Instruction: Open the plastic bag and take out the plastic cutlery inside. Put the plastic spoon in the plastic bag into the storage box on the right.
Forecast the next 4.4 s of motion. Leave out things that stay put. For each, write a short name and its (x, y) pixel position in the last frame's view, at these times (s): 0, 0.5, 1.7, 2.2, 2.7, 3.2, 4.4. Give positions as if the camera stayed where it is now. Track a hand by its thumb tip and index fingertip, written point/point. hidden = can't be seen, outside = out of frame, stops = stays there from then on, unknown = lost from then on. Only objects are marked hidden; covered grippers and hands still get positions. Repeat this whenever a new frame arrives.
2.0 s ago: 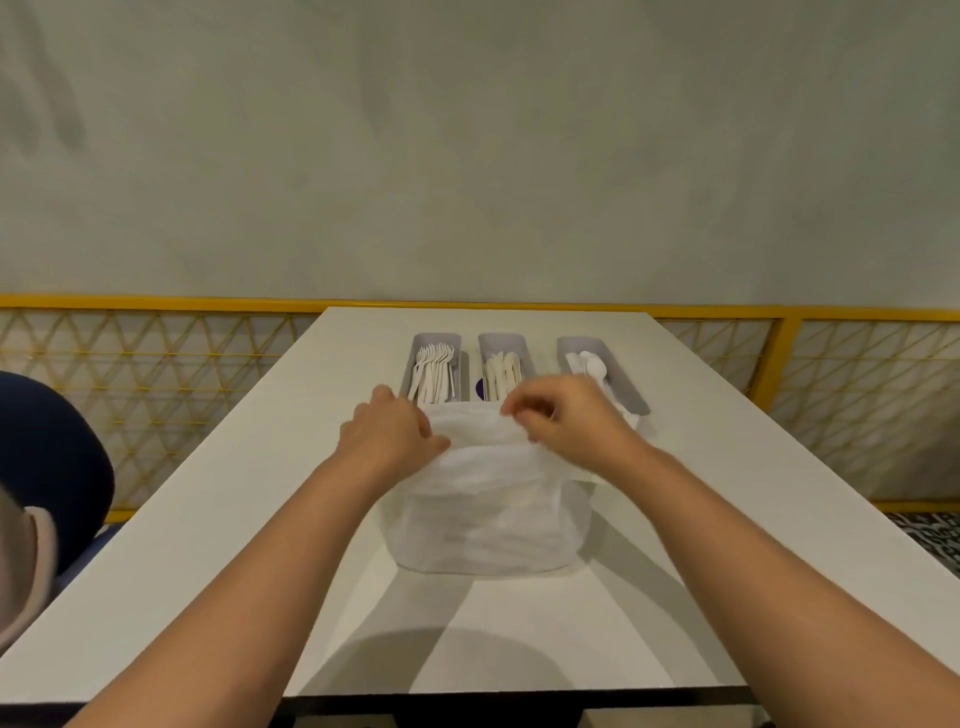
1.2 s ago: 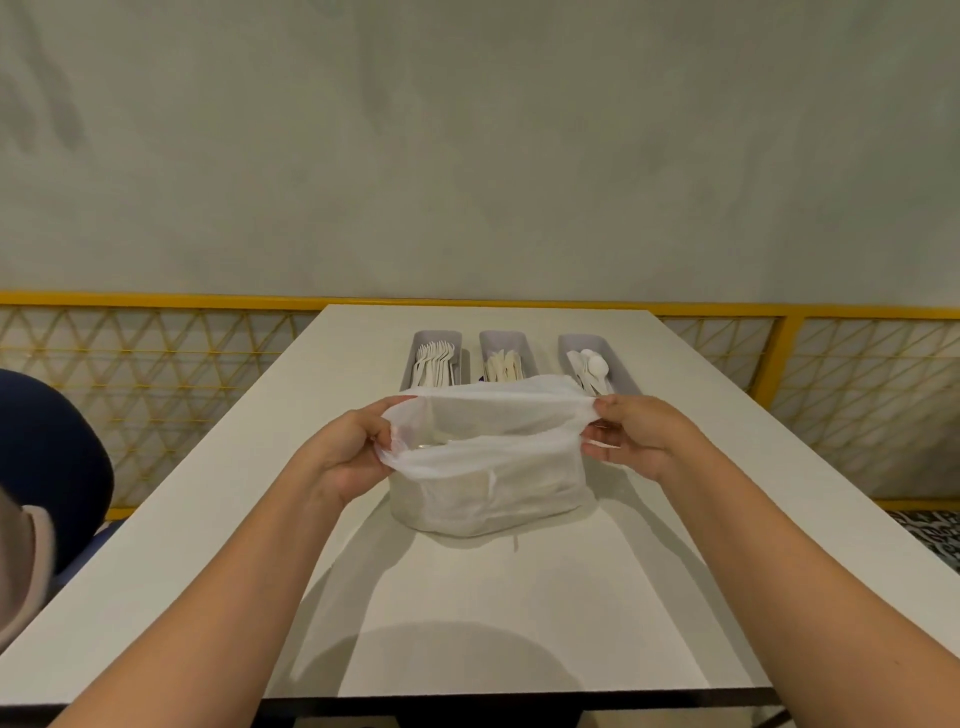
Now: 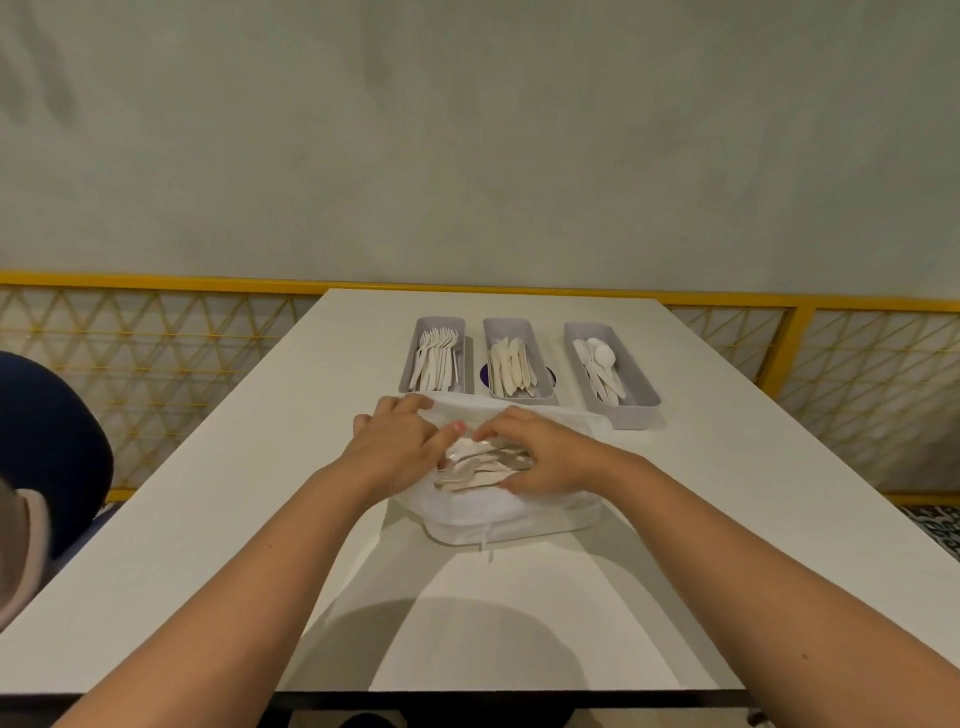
white plastic bag: (498, 480) (493, 481) (510, 489) (518, 505) stops
bunch of white plastic cutlery: (483, 465) (477, 471) (499, 424) (509, 386) (482, 405) (450, 391) (490, 344)
white plastic spoon: hidden hidden hidden hidden (468, 378) (451, 375) (565, 324)
left hand: (461, 426)/(447, 458) (405, 430)/(420, 405) (410, 431)/(432, 420) (510, 375)/(507, 362) (468, 366)/(484, 375) (449, 368)/(464, 371) (473, 331)/(478, 335)
right hand: (498, 478)/(470, 435) (497, 504)/(470, 448) (512, 441)/(500, 430) (494, 389)/(481, 383) (458, 408)/(449, 390) (459, 389)/(451, 364) (588, 324)/(583, 319)

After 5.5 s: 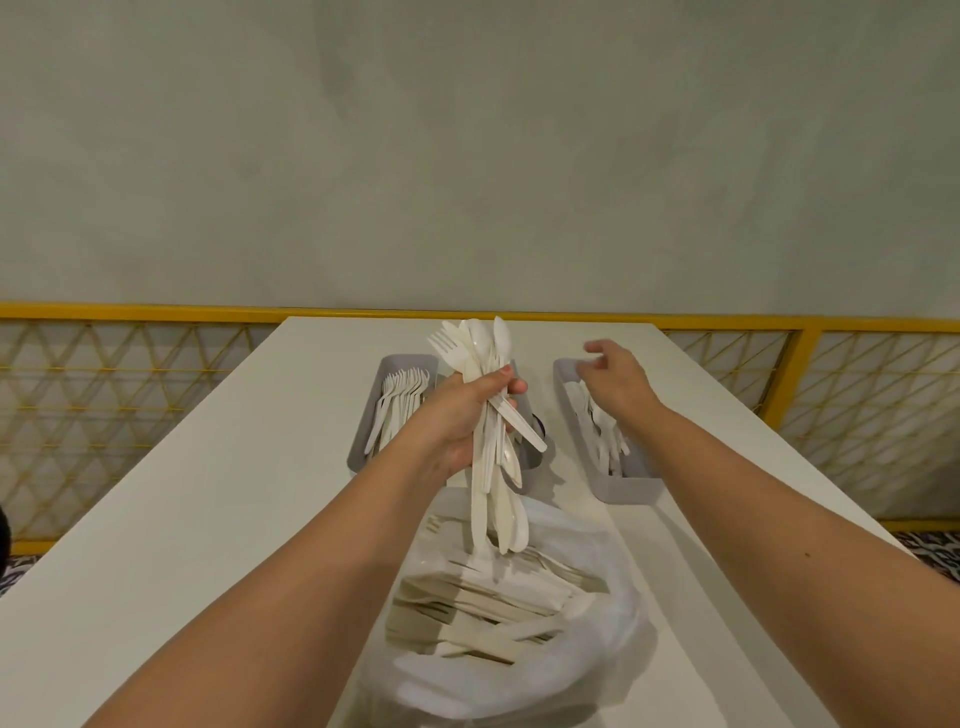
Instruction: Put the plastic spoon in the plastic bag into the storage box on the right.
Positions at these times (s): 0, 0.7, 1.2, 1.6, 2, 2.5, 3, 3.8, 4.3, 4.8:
bunch of white plastic cutlery: (489, 428) (519, 428) (511, 428) (492, 425) (471, 433) (445, 429) (419, 423) (325, 416) (334, 409) (349, 407)
white plastic spoon: (502, 368) (556, 354) (616, 418) hidden hidden hidden hidden hidden hidden hidden
white plastic forks: (487, 390) (520, 392) (510, 394) (489, 392) (456, 392) (473, 359) (463, 436) (395, 404) (385, 419) hidden
left hand: (513, 370)/(520, 376) (537, 377)/(553, 364) (529, 377)/(539, 382) (503, 371)/(510, 377) (464, 366)/(489, 378) (442, 365)/(465, 370) (407, 363)/(420, 351) (309, 354)/(324, 361) (316, 349)/(332, 357) (340, 332)/(353, 371)
right hand: (578, 363)/(583, 346) (567, 333)/(553, 331) (611, 413)/(608, 405) (551, 363)/(540, 358) (468, 391)/(465, 392) (454, 358)/(459, 376) (423, 410)/(423, 418) (408, 407)/(393, 421) (393, 398)/(376, 395) (375, 419)/(374, 417)

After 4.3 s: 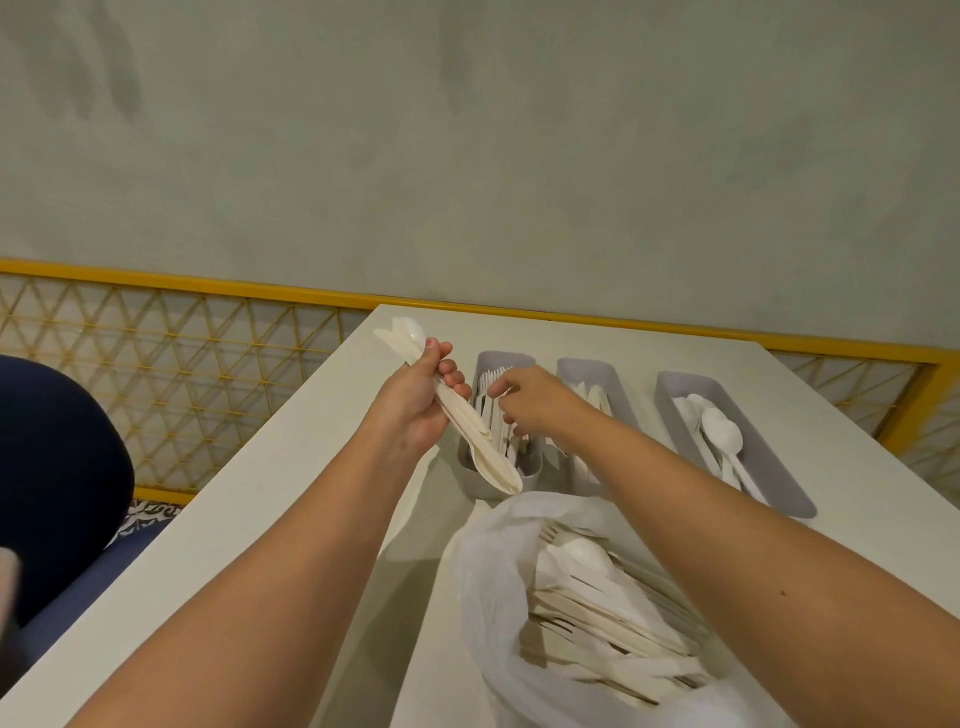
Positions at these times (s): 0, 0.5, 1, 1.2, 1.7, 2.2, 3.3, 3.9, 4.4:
bunch of white plastic cutlery: (450, 402) (473, 402) (500, 396) (495, 396) (517, 407) (535, 399) (546, 422) (521, 431) (500, 405)
white plastic knives: hidden hidden hidden (510, 390) (574, 380) (585, 374) (654, 344) (592, 429) hidden
white plastic spoon: hidden hidden (543, 451) (534, 444) (538, 457) (556, 455) (552, 487) (536, 476) (547, 435)
white plastic spoon: hidden hidden hidden hidden (493, 360) (517, 344) (540, 368) (504, 386) (475, 381)
left hand: (437, 340)/(454, 350) (467, 325)/(479, 366) (460, 321)/(501, 357) (447, 334)/(490, 361) (526, 327)/(532, 352) (555, 336)/(554, 340) (572, 369)/(573, 364) (524, 353)/(526, 375) (471, 343)/(491, 368)
right hand: (508, 397)/(487, 392) (502, 418)/(497, 415) (532, 409)/(521, 413) (541, 405)/(538, 416) (580, 388)/(573, 398) (606, 375)/(595, 388) (634, 345)/(628, 352) (583, 410)/(586, 408) (559, 468)/(567, 461)

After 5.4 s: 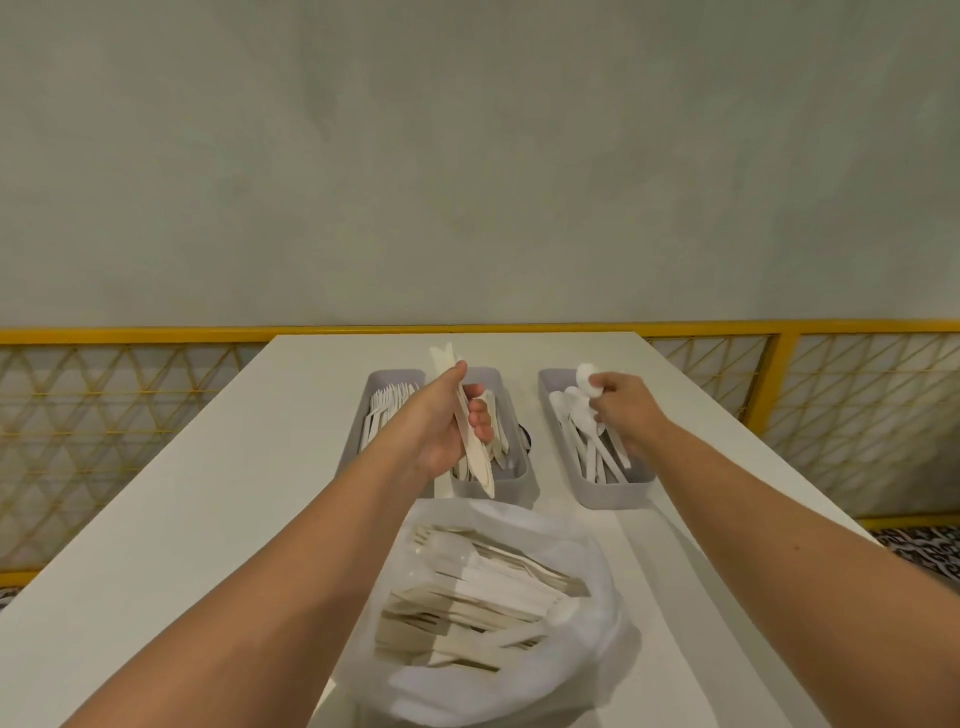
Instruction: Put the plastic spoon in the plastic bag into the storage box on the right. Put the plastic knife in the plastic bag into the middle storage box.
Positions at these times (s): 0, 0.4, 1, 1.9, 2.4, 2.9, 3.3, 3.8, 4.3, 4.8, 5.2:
white plastic spoon: (603, 413) (583, 428) hidden hidden hidden hidden hidden hidden hidden hidden hidden
white plastic knives: (463, 420) (467, 431) (470, 436) (460, 426) (507, 396) (478, 428) hidden hidden hidden hidden hidden
white plastic spoon: hidden hidden (450, 403) (426, 410) (407, 422) (397, 428) (416, 408) (576, 403) (598, 430) (599, 440) (601, 449)
left hand: (467, 364)/(480, 395) (466, 392)/(483, 406) (478, 399)/(483, 400) (453, 407)/(462, 406) (427, 412)/(434, 412) (414, 419)/(424, 418) (429, 393)/(441, 384) (526, 400)/(538, 397) (577, 470)/(586, 470) (519, 445)/(522, 452) (438, 609)/(431, 542)
right hand: (598, 404)/(594, 379) (567, 426)/(568, 400) (479, 412)/(484, 413) (445, 413)/(448, 438) (502, 401)/(487, 401) (472, 418)/(472, 409) (423, 415)/(421, 410) (561, 390)/(549, 395) (591, 461)/(595, 451) (528, 437)/(521, 430) (451, 610)/(454, 580)

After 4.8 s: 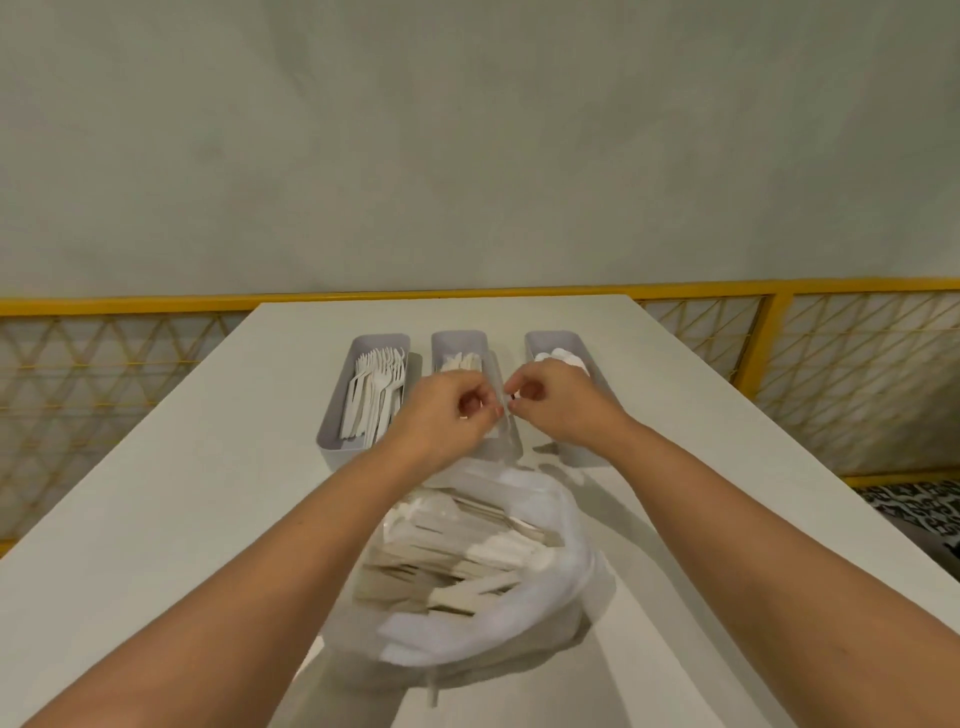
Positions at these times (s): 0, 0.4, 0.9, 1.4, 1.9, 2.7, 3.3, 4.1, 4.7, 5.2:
white plastic bag: (465, 567) (455, 575) (443, 577) (457, 577) (467, 589) (480, 591) stops
bunch of white plastic cutlery: hidden (449, 564) (406, 563) (421, 571) (459, 501) (463, 407) (451, 389) (412, 378) (371, 372) (367, 377)
white plastic knife: hidden hidden hidden hidden hidden hidden hidden (470, 348) (490, 382) (437, 394)
left hand: (497, 403)/(500, 410) (416, 562)/(410, 499) (382, 635)/(386, 480) (356, 657)/(370, 484) (359, 580)/(367, 555) (469, 395)/(477, 355) (463, 371)/(474, 338) (435, 357)/(439, 360) (391, 341)/(396, 346) (384, 348)/(395, 355)
right hand: (508, 396)/(502, 389) (427, 563)/(431, 535) (423, 617)/(429, 572) (437, 617)/(464, 598) (408, 523)/(429, 518) (424, 350)/(423, 367) (435, 326)/(424, 349) (454, 339)/(447, 348) (497, 376)/(481, 369) (423, 343)/(417, 336)

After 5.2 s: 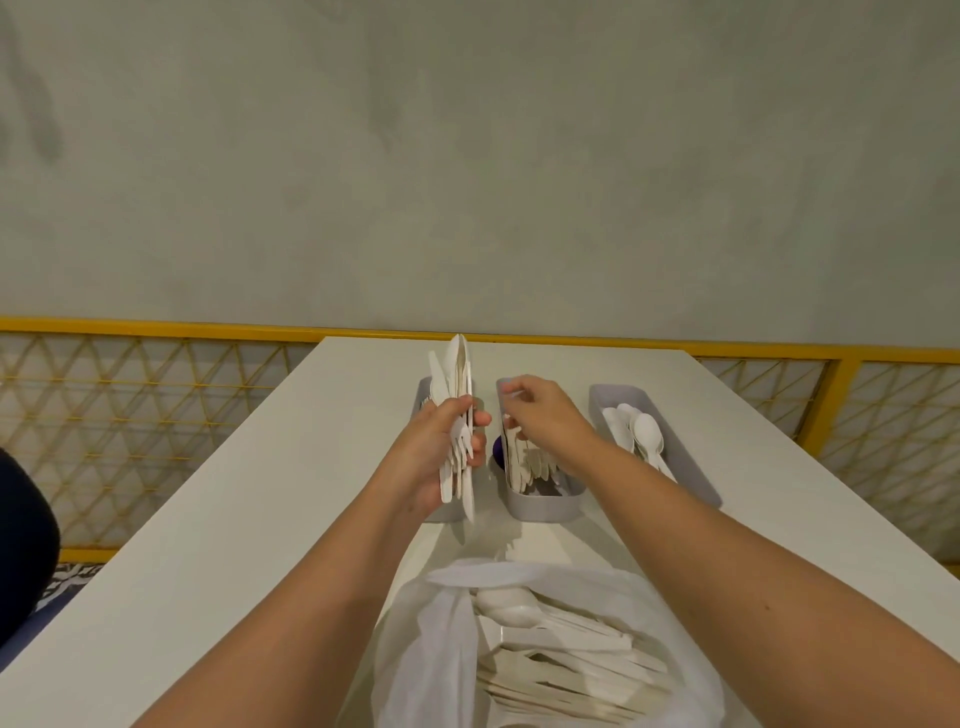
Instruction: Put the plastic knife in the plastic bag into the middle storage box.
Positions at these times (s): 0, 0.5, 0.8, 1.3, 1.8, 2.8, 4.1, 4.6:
bunch of white plastic cutlery: (456, 425) (471, 428) (425, 420) (486, 433) (538, 443) (550, 441) (569, 448) (554, 455)
white plastic spoon: hidden (495, 435) (522, 403) (651, 401) (648, 450) (644, 448) hidden hidden
white plastic spoon: hidden (474, 391) (426, 391) (491, 405) (546, 415) (562, 416) (665, 450) hidden
left hand: (475, 397)/(484, 404) (492, 405)/(513, 404) (445, 406)/(455, 407) (508, 413)/(512, 417) (563, 428)/(566, 430) (572, 427)/(576, 428) (598, 434)/(597, 437) (569, 431)/(586, 440)
right hand: (506, 393)/(497, 384) (511, 370)/(492, 388) (552, 347)/(542, 355) (641, 367)/(630, 370) (648, 458)/(641, 460) (644, 446)/(625, 428) (653, 446)/(653, 423) (575, 416)/(563, 428)

